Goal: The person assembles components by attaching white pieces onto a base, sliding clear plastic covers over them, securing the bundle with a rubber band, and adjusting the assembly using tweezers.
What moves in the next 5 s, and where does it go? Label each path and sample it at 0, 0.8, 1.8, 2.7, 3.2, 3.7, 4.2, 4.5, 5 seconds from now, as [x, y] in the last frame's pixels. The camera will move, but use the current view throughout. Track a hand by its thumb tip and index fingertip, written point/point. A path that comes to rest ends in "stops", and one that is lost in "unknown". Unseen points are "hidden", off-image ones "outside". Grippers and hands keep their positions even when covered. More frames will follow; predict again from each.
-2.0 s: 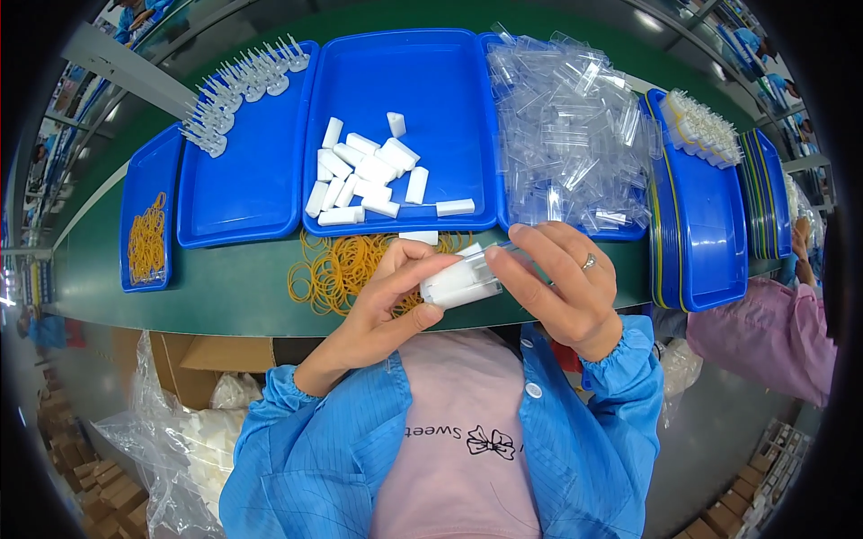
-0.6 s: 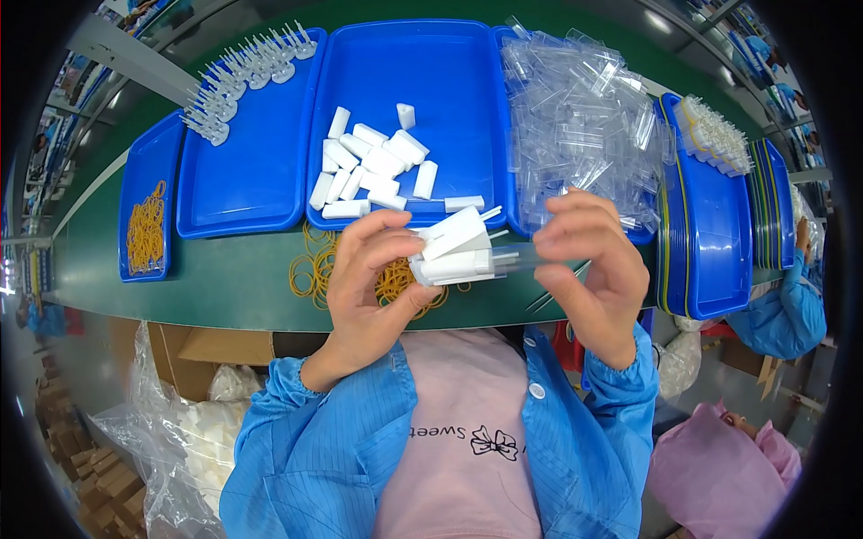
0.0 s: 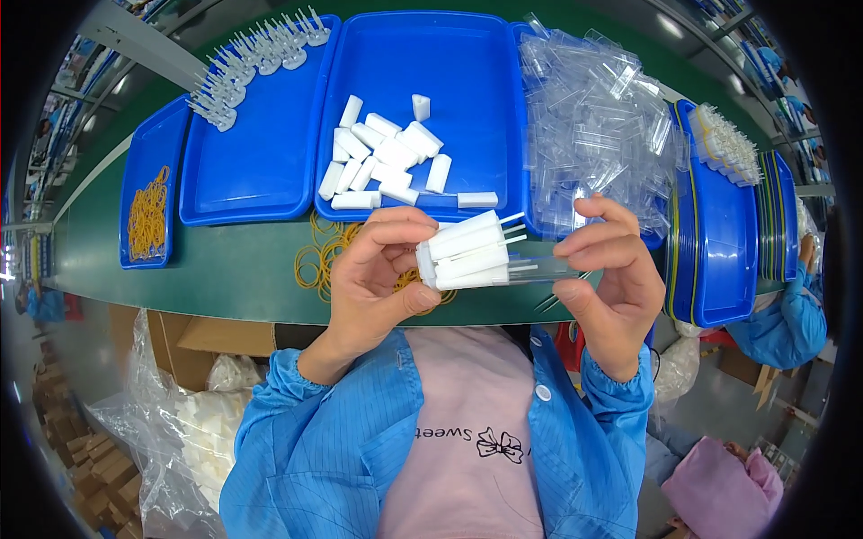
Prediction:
white pieces on pronged base: [464, 253] [486, 244] [477, 240] [493, 255] [495, 264] [492, 260] [476, 239] [482, 241] [482, 262]
clear plastic cover: [529, 271] [500, 264] hidden hidden hidden hidden hidden hidden hidden
clear plastic cover: hidden hidden [591, 223] [548, 249] [546, 247] [540, 255] [528, 237] [514, 237] [493, 257]
left hand: [438, 298]/[429, 230] [459, 285]/[454, 222] [456, 273]/[453, 203] [470, 297]/[482, 242] [472, 300]/[488, 254] [471, 297]/[493, 253] [460, 280]/[447, 220] [457, 277]/[446, 216] [459, 296]/[449, 238]
right hand: [546, 288]/[569, 262] [544, 278]/[561, 244] [612, 233]/[621, 195] [588, 227]/[578, 217] [578, 223]/[573, 219] [563, 227]/[564, 224] [555, 234]/[550, 214] [554, 235]/[559, 208] [515, 283]/[531, 264]

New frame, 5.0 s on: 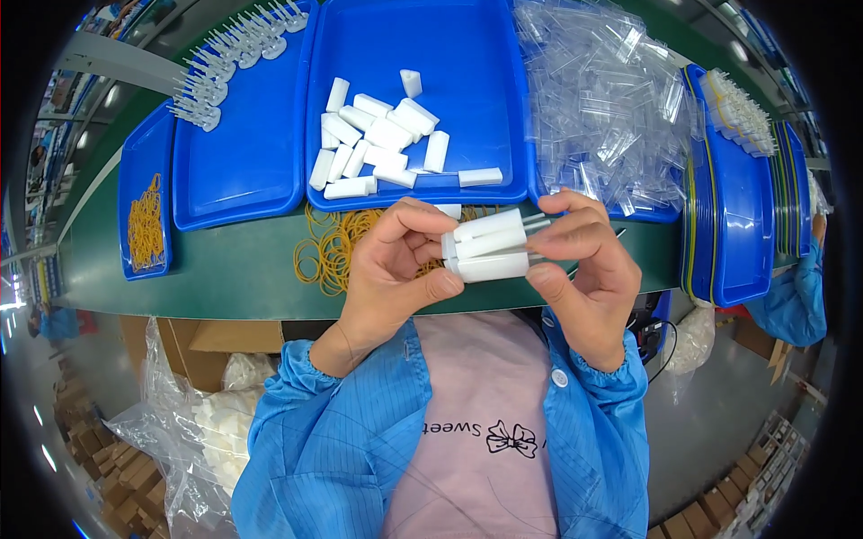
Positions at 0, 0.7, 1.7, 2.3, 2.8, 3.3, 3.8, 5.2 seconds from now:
white pieces on pronged base: [487, 248] [466, 209] [486, 235] [488, 247] [481, 240] [477, 240] [484, 262] [471, 225]
clear plastic cover: hidden hidden [572, 211] [549, 232] [546, 223] [539, 237] [500, 268] hidden
left hand: [463, 286]/[450, 224] [441, 243]/[426, 191] [471, 282]/[461, 216] [470, 292]/[478, 230] [463, 286]/[473, 224] [447, 280]/[437, 215] [451, 303]/[438, 234] [451, 274]/[426, 217]
right hand: [524, 270]/[540, 249] [584, 152]/[574, 127] [589, 201]/[604, 148] [546, 237]/[580, 186] [568, 231]/[576, 180] [567, 242]/[582, 212] [531, 287]/[554, 263] [607, 171]/[603, 125]

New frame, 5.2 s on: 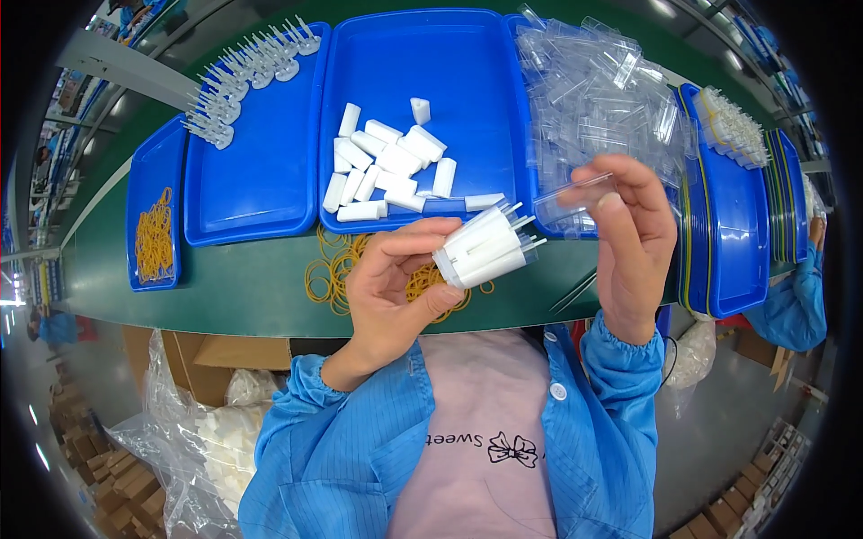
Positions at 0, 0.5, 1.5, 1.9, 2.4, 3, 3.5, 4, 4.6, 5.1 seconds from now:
white pieces on pronged base: [479, 248] [484, 255] [511, 269] [522, 288] [529, 314] [536, 311] [534, 311] [529, 308] [511, 296] [453, 262]
clear plastic cover: [573, 199] [555, 229] [572, 257] [569, 268] [571, 293] [583, 312] [582, 305] [555, 264] [529, 275] hidden
left hand: [461, 294]/[437, 240] [465, 308]/[440, 252] [487, 317]/[514, 264] [504, 334]/[496, 210] [532, 332]/[557, 310] [551, 341]/[572, 297] [553, 347]/[576, 290] [530, 302]/[567, 290] [509, 278]/[548, 271] [461, 252]/[509, 214]
right hand: [604, 195]/[600, 151] [587, 225]/[579, 185] [598, 273]/[612, 220] [595, 268]/[593, 225] [599, 281]/[581, 249] [605, 313]/[604, 288] [609, 320]/[611, 292] [505, 378]/[585, 217] [509, 329]/[534, 222] [492, 327]/[503, 246]

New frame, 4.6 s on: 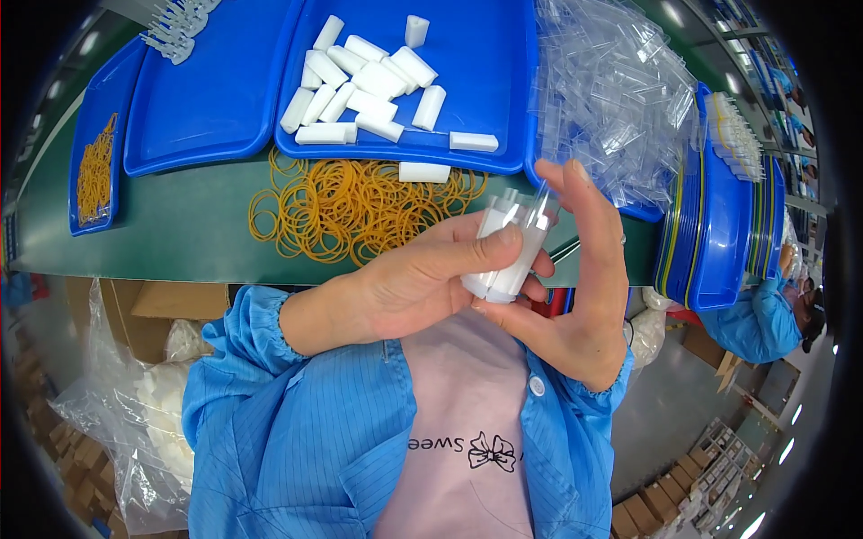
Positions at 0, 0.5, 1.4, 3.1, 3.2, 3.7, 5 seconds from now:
white pieces on pronged base: [503, 252] [440, 201] [443, 251] [496, 285] [496, 280] [468, 242] [475, 243]
yellow rubber band: hidden hidden [481, 224] [477, 285] [478, 278] [468, 242] [475, 247]
metal tweezers: [566, 251] [566, 251] [566, 251] [566, 251] [566, 251] [559, 263] [612, 217]
left hand: [510, 229]/[544, 230] [461, 187]/[511, 156] [481, 285]/[482, 223] [511, 345]/[514, 183] [518, 331]/[521, 173] [422, 154]/[525, 197] [500, 292]/[498, 201]
right hand: [494, 291]/[557, 165] [478, 287]/[518, 187] [486, 234]/[496, 231] [474, 304]/[499, 238] [474, 303]/[496, 246] [571, 269]/[570, 248] [589, 221]/[568, 207]

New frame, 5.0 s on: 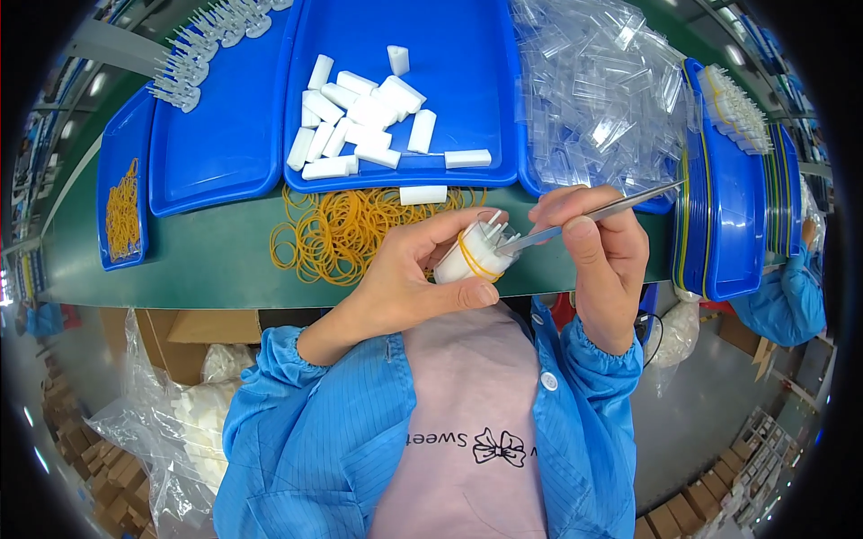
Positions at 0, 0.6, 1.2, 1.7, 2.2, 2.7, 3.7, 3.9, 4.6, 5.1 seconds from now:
yellow rubber band: [473, 260] [475, 264] [478, 270] [474, 261] [477, 264] [485, 276] [479, 288] [480, 284] [468, 265] [477, 280]
metal tweezers: [591, 217] [595, 219] [602, 230] [612, 227] [617, 230] [607, 227] [608, 219] [616, 220] [590, 220] [610, 221]
left hand: [498, 301]/[495, 213] [500, 308]/[498, 216] [500, 318]/[500, 222] [505, 299]/[494, 202] [456, 212]/[512, 224] [481, 263]/[514, 232] [458, 254]/[509, 236] [464, 243]/[508, 238] [494, 292]/[504, 228] [458, 245]/[506, 235]
right hand: [575, 223]/[555, 211] [581, 225]/[558, 215] [594, 234]/[570, 226] [604, 227]/[580, 215] [623, 232]/[597, 219] [602, 229]/[580, 217] [590, 222]/[572, 215] [600, 222]/[579, 212] [570, 225]/[552, 220] [604, 222]/[581, 212]

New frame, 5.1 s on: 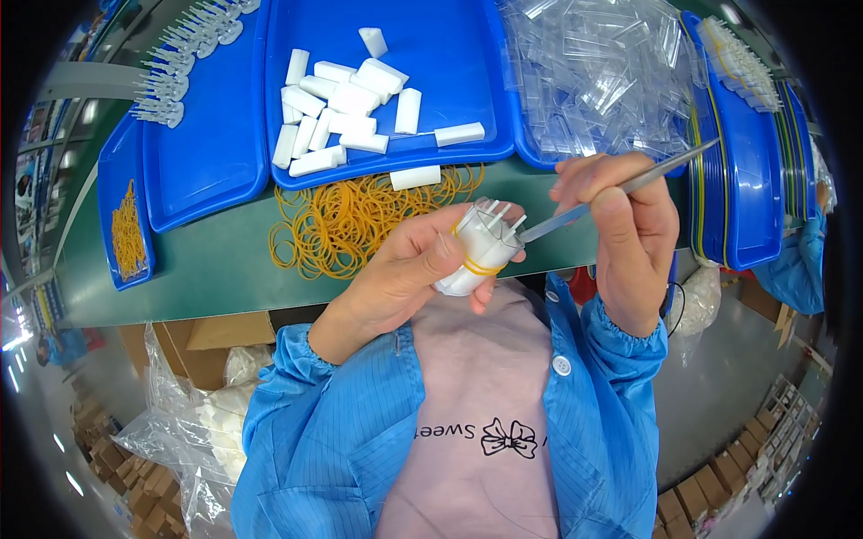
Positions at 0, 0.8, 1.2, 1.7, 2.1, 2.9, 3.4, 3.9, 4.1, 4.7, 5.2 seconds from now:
white pieces on pronged base: [476, 249] [470, 263] [480, 267] [468, 250] [462, 240] [488, 230] [482, 240] [481, 236] [492, 240] [496, 244] [476, 236]
yellow rubber band: [476, 265] [467, 269] [481, 278] [468, 253] [468, 233] [495, 225] [486, 236] [481, 241] [493, 240] [496, 244] [472, 238]
metal tweezers: [616, 191] [644, 217] [606, 201] [662, 219] [587, 209] [618, 211] stops
left hand: [446, 232]/[508, 212] [428, 191]/[513, 223] [456, 227]/[519, 231] [433, 189]/[508, 211] [428, 187]/[508, 200] [458, 205]/[505, 196] [466, 223]/[499, 190] [479, 250]/[490, 185] [468, 230]/[501, 186] [464, 227]/[519, 204] [479, 242]/[488, 190]
right hand: [610, 192]/[584, 183] [629, 226]/[602, 204] [576, 214]/[554, 215] [637, 215]/[626, 207] [605, 219]/[602, 200] [489, 274]/[501, 190] [488, 271]/[494, 198] [496, 262]/[496, 197] [493, 275]/[506, 192] [499, 273]/[515, 200] [487, 265]/[484, 206]

